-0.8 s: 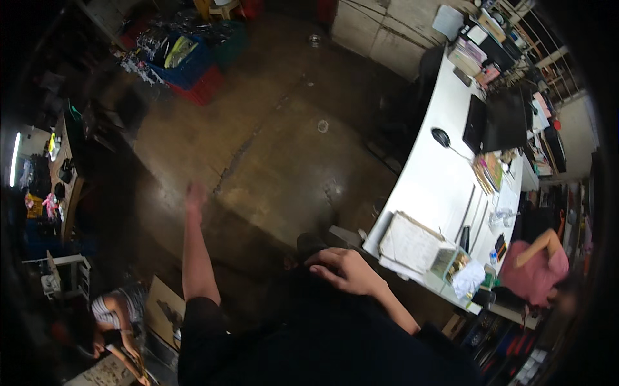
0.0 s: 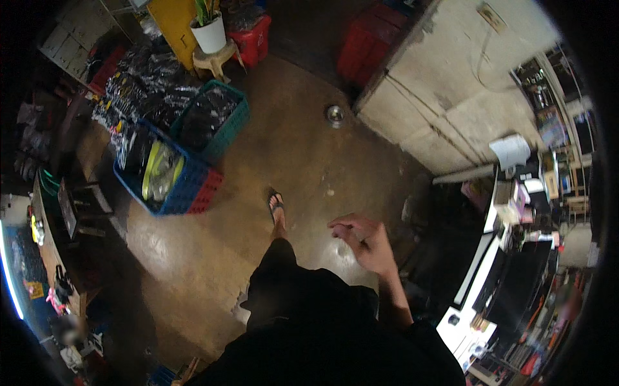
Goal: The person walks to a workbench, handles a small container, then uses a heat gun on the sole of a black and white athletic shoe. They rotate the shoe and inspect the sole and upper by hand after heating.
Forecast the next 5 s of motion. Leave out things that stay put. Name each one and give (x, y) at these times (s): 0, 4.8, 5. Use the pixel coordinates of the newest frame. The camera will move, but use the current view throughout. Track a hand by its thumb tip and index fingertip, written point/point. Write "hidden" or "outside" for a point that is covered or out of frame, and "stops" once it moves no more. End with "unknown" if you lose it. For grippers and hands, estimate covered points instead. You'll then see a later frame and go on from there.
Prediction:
left hand: (242, 299)/(247, 304) outside (450, 3)/(447, 2)

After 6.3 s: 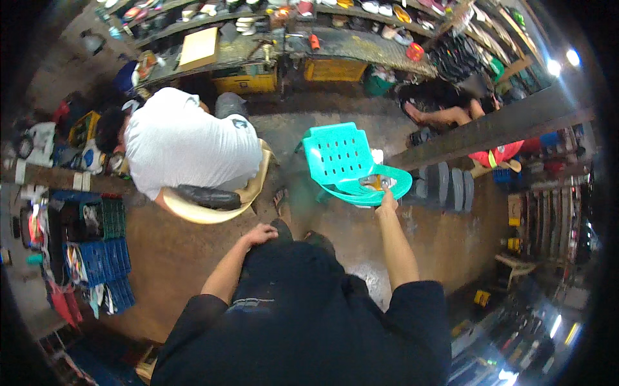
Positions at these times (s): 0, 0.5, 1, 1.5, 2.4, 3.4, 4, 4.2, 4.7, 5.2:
teal plastic chair: (348, 169) (351, 181) (356, 173) (362, 146) hidden hidden hidden hidden hidden hidden
left hand: (277, 234)/(277, 231) (275, 187)/(275, 187) (257, 181)/(259, 183) (265, 167)/(268, 170) (346, 132)/(343, 134) (348, 120)/(343, 120) (339, 124)/(338, 123) (342, 120)/(341, 121) (345, 108)/(343, 111) (306, 82)/(302, 84)
right hand: (383, 184)/(382, 189) (380, 221)/(383, 222) (377, 225)/(376, 229) (387, 212)/(386, 217) (353, 94)/(355, 98) (354, 88)/(356, 91) (354, 85)/(357, 88) stops

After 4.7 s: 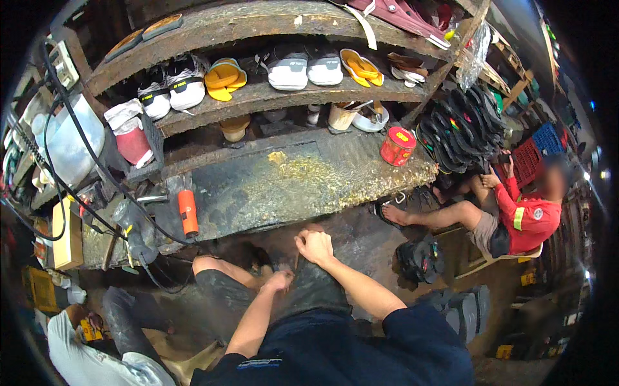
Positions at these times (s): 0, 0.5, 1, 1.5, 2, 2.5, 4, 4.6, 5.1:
long white strap: (366, 24) (366, 24) (366, 24) (366, 24) (345, 24) (341, 218) (312, 185) (351, 135) (288, 1)
left hand: (293, 275)/(291, 275) (224, 247)/(222, 246) (228, 247)/(222, 244) (289, 273)/(287, 269) (283, 256)/(291, 245) (285, 144)/(280, 129) (319, 200)/(320, 196) outside outside
right hand: (298, 238)/(303, 238) (299, 239)/(304, 240) (298, 242)/(302, 242) (287, 240)/(297, 241) (369, 62)/(359, 74) (389, 247)/(397, 259) (335, 215)/(330, 199) (339, 144)/(343, 150) outside

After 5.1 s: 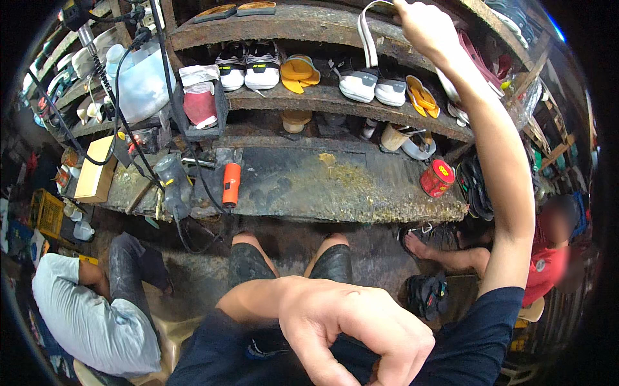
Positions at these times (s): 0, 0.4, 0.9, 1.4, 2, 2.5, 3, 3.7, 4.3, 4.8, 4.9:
long white strap: (372, 19) (361, 5) (373, 27) (379, 24) (379, 32) hidden hidden hidden hidden hidden hidden
small plastic glue container: (295, 123) (295, 123) (295, 123) (295, 123) (295, 123) (294, 124) (344, 186) (348, 190) (346, 188) stops
round yellow lid: (296, 115) (296, 115) (296, 115) (296, 115) (296, 115) (296, 115) (348, 174) (350, 177) (314, 154) (331, 152) (338, 151)
left hand: outside outside (261, 359)/(306, 356) (252, 247)/(268, 262) (261, 278)/(244, 261) (303, 134)/(285, 109) (344, 196)/(338, 172) (349, 189)/(344, 176) (311, 160)/(310, 150) (324, 164)/(327, 150) (330, 163)/(334, 149)
right hand: (401, 20)/(405, 16) outside (373, 12)/(368, 10) (385, 9)/(383, 10) (408, 33)/(413, 23) (301, 266)/(298, 262) (331, 212)/(363, 189) (336, 197)/(358, 188) (334, 199)/(361, 188) stops

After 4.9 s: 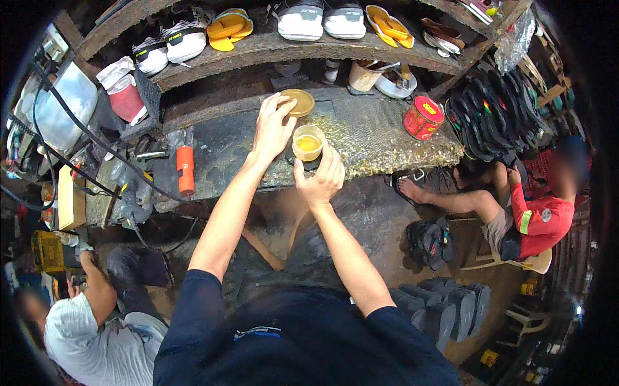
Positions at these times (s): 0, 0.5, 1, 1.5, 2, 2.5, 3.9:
teal plastic chair: hidden hidden hidden hidden (303, 274) (299, 266) (290, 271)
round yellow lid: (297, 103) (250, 93) (243, 94) stops
left hand: (292, 119)/(293, 102) (259, 103)/(250, 90) (262, 191)/(258, 179) (241, 299)/(248, 304) (248, 285)/(258, 288) (243, 280)/(252, 281) (266, 228)/(261, 231)
right hand: (299, 159)/(327, 139) (301, 160)/(328, 140) (308, 166)/(338, 143) (348, 284)/(346, 292) (358, 274)/(357, 285) (351, 236)/(348, 246) (310, 195)/(319, 186)

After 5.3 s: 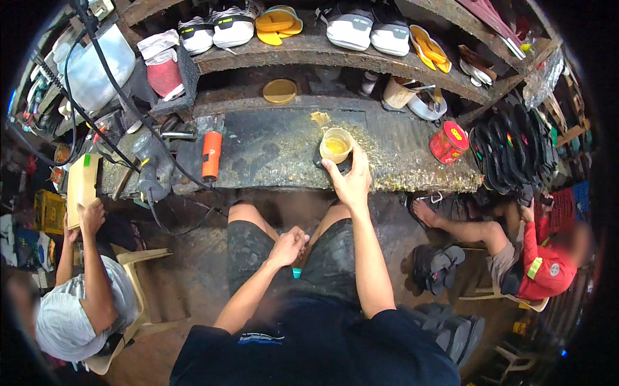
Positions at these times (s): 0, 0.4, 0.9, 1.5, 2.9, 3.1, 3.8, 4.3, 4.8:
small plastic glue container: (336, 148) (336, 147) (332, 147) (332, 152) (261, 82) stops
round yellow lid: (280, 92) (280, 92) (283, 89) (336, 138) (260, 73) stops
pair of yellow flip-flops with white edges: (429, 49) (429, 49) (429, 49) (429, 49) (427, 46) (425, 44) (443, 53) (447, 58) (447, 58)
left hand: (307, 236)/(301, 240) (318, 245)/(312, 242) (297, 101)/(285, 86) (340, 166)/(337, 139) (300, 241)/(301, 234) (291, 246)/(292, 242) (316, 241)/(310, 234) (302, 230)/(302, 245) (320, 244)/(318, 241)
right hand: (325, 162)/(351, 137) (327, 161)/(354, 137) (323, 162)/(349, 139) (328, 161)/(351, 139) (408, 52)/(437, 36) (408, 53)/(429, 46) (430, 51)/(459, 50) (379, 38)/(397, 17) (344, 204)/(350, 214)

